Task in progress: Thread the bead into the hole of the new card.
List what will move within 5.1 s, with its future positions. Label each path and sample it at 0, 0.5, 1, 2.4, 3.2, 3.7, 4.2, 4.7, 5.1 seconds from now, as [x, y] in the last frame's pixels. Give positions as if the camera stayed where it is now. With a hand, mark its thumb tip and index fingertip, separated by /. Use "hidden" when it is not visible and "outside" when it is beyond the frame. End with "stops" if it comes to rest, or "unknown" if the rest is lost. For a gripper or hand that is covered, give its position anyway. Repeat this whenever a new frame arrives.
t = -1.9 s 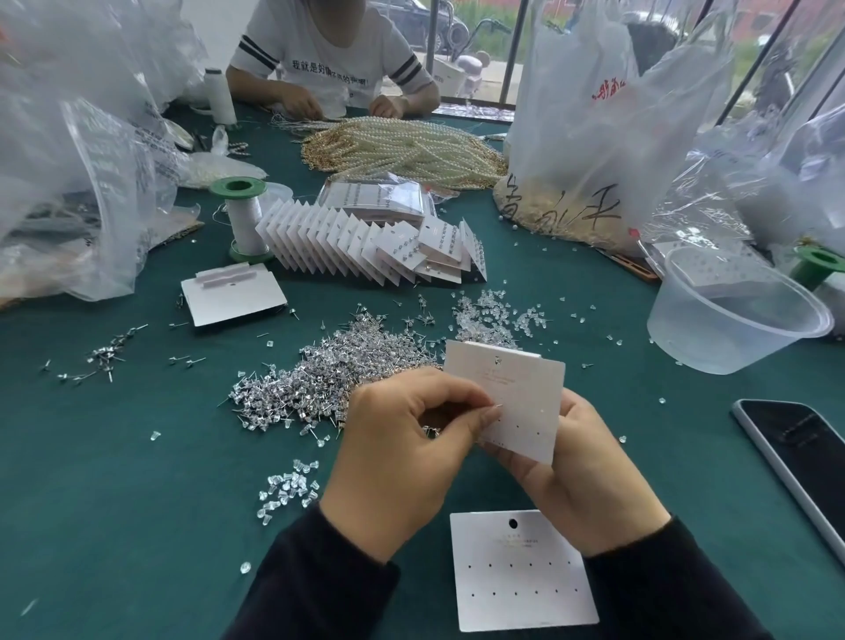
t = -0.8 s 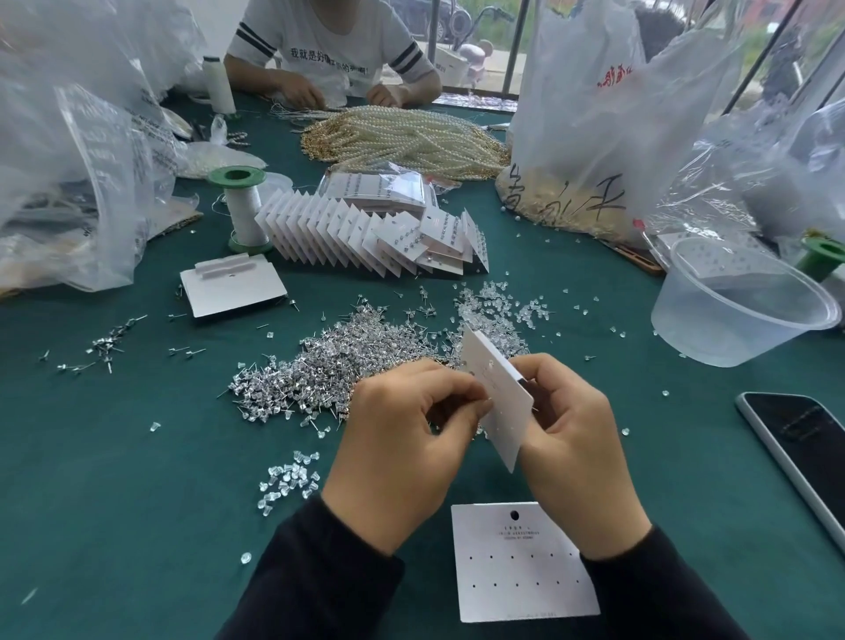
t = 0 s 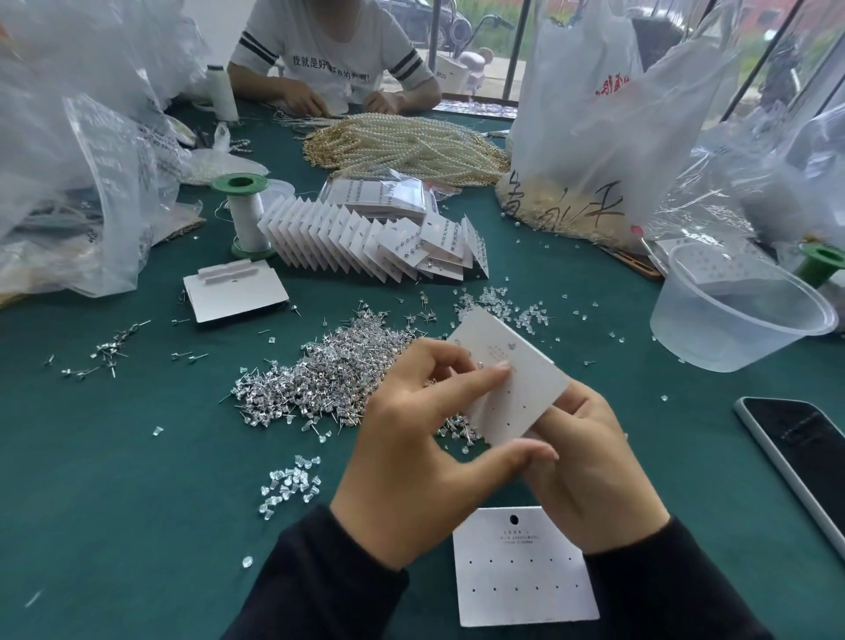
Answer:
white earring display card: [507, 375] [506, 392] [425, 356] [434, 383] [436, 382] [445, 380] [442, 376] [527, 362] [536, 362]
left hand: [553, 436]/[514, 358] [482, 416]/[493, 377] [423, 358]/[429, 350] [443, 387]/[437, 399] [439, 382]/[445, 401] [441, 383]/[446, 402] [445, 377]/[446, 404] [402, 407]/[407, 412] [420, 420]/[415, 428]
right hand: [495, 404]/[471, 369] [479, 400]/[468, 397] [586, 391]/[576, 382] [456, 386]/[447, 384] [452, 388]/[447, 385] [457, 390]/[455, 396] [464, 382]/[460, 387] [534, 359]/[535, 360] [534, 359]/[528, 362]

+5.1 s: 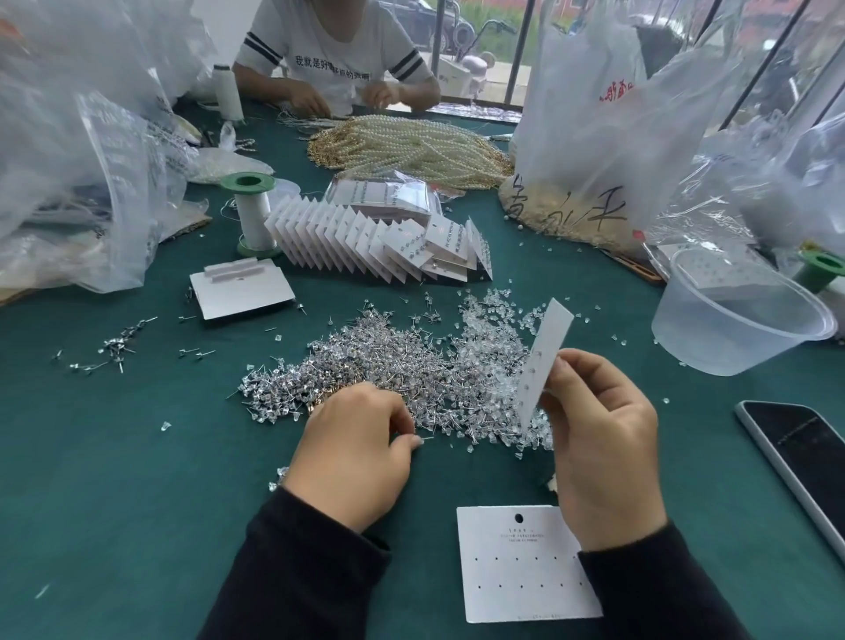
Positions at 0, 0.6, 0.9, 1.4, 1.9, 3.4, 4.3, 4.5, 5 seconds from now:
white earring display card: [543, 363] [535, 366] [532, 366] [524, 368] [517, 372] [447, 388] [455, 412] stops
left hand: [426, 419]/[421, 426] [423, 396]/[416, 409] [500, 375]/[498, 375] [514, 340]/[518, 342] [508, 347]/[508, 346] [442, 354]/[468, 354] [452, 377]/[459, 409] [463, 374]/[458, 406] [458, 381]/[450, 413]
right hand: [540, 360]/[536, 362] [537, 371]/[523, 361] [525, 371]/[499, 355] [502, 375]/[481, 339] [503, 378]/[470, 355] [522, 365]/[523, 370] [532, 349]/[531, 353] [488, 366]/[490, 362] [468, 388]/[463, 386]

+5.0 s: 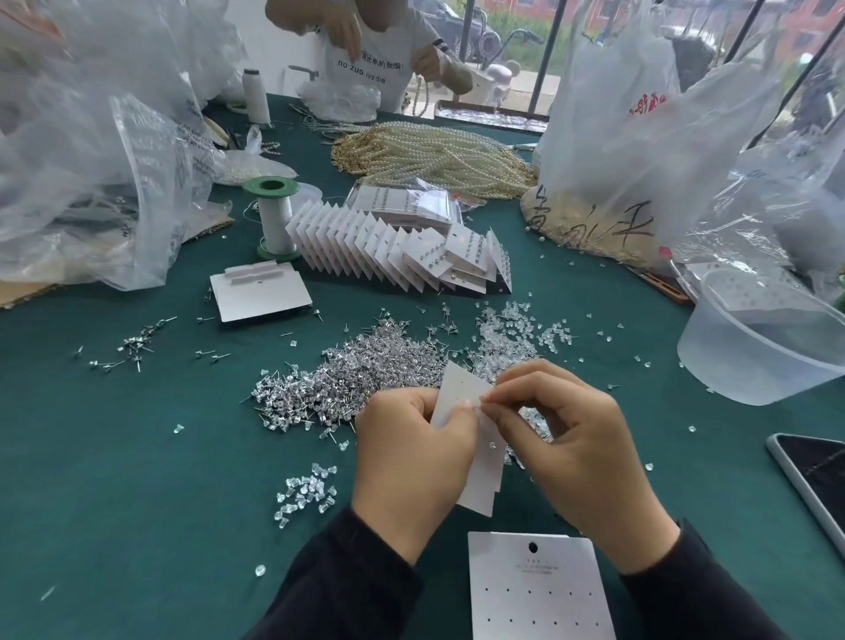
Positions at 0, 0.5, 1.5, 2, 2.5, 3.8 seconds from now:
white earring display card: [471, 438] [471, 440] [483, 437] [606, 367] [589, 383] [485, 440]
left hand: [475, 400]/[465, 431] [472, 393]/[457, 433] [497, 380]/[472, 437] [448, 402]/[449, 398] [459, 385]/[468, 392] [484, 366]/[505, 402]
right hand: [485, 407]/[479, 404] [482, 407]/[476, 406] [495, 400]/[488, 402] [582, 369]/[574, 339] [592, 370]/[542, 339] [497, 398]/[490, 393]

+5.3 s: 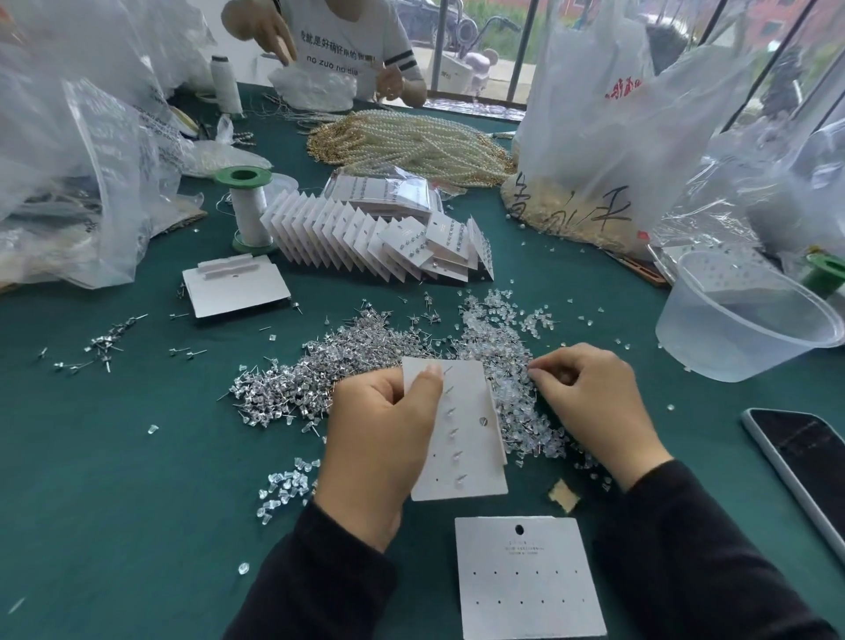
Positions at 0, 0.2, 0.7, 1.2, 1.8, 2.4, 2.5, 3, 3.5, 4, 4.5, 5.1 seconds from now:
white earring display card: [454, 429] [455, 429] [456, 434] [460, 436] [461, 437] [466, 441] [465, 441] [466, 445] [469, 444] [471, 445] [512, 408] [427, 350]
left hand: [439, 360]/[429, 407] [438, 361]/[433, 411] [444, 365]/[435, 418] [445, 370]/[437, 420] [446, 370]/[445, 419] [454, 370]/[437, 431] [453, 369]/[436, 429] [463, 380]/[437, 432] [466, 368]/[445, 438] [462, 371]/[441, 439] [283, 416]/[269, 362] [315, 360]/[308, 363]
right hand: [529, 369]/[523, 369] [534, 368]/[531, 374] [539, 359]/[538, 357] [530, 362]/[525, 357] [526, 359]/[526, 350] [471, 385]/[466, 381] [471, 384]/[467, 382] [465, 393]/[455, 389] [470, 391]/[466, 391] [465, 396]/[460, 397] [505, 347]/[500, 354] [410, 327]/[392, 321]

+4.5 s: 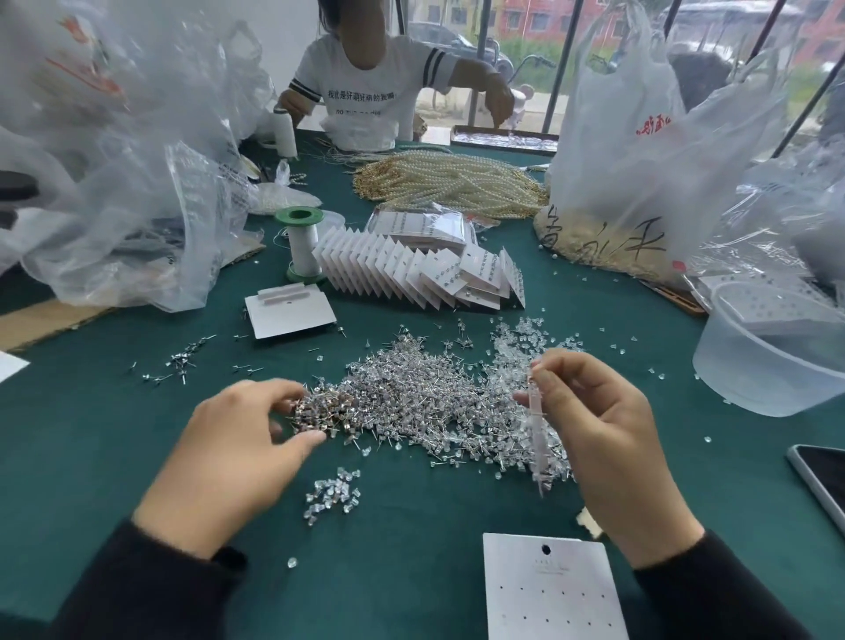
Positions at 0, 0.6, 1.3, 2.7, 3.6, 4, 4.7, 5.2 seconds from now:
white earring display card: [537, 429] [458, 372] [435, 389] [422, 383] [397, 383] [412, 403] [426, 424] [426, 427]
left hand: [328, 429]/[317, 380] [356, 380]/[350, 382] [420, 340]/[413, 341] [410, 340]/[412, 370] [394, 315]/[390, 354] [408, 334]/[392, 378] [429, 351]/[400, 388] [436, 357]/[396, 398]
right hand: [531, 372]/[526, 378] [443, 351]/[427, 345] [435, 377]/[392, 359] [514, 325]/[508, 307] [533, 408]/[526, 404] [538, 382]/[537, 386] [454, 365]/[453, 362] [441, 375]/[433, 373]

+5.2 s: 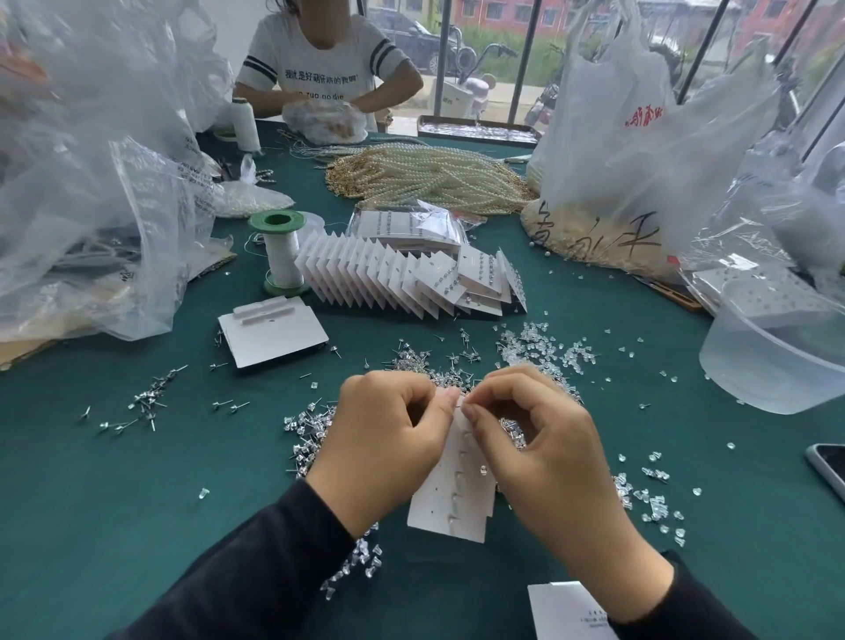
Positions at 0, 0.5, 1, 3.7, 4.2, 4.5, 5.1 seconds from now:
white earring display card: [456, 468] [452, 467] [444, 472] [515, 473] [499, 460] [480, 455] [450, 413]
left hand: [458, 384]/[419, 437] [454, 383]/[420, 436] [451, 380]/[417, 433] [484, 424]/[493, 423] [485, 415]/[483, 426] [487, 415]/[488, 447] [433, 387]/[448, 402]
right hand: [465, 405]/[461, 406] [457, 408]/[451, 405] [460, 412]/[451, 408] [463, 433]/[457, 414] [477, 396]/[479, 408] [484, 398]/[484, 397] [577, 411]/[576, 421]

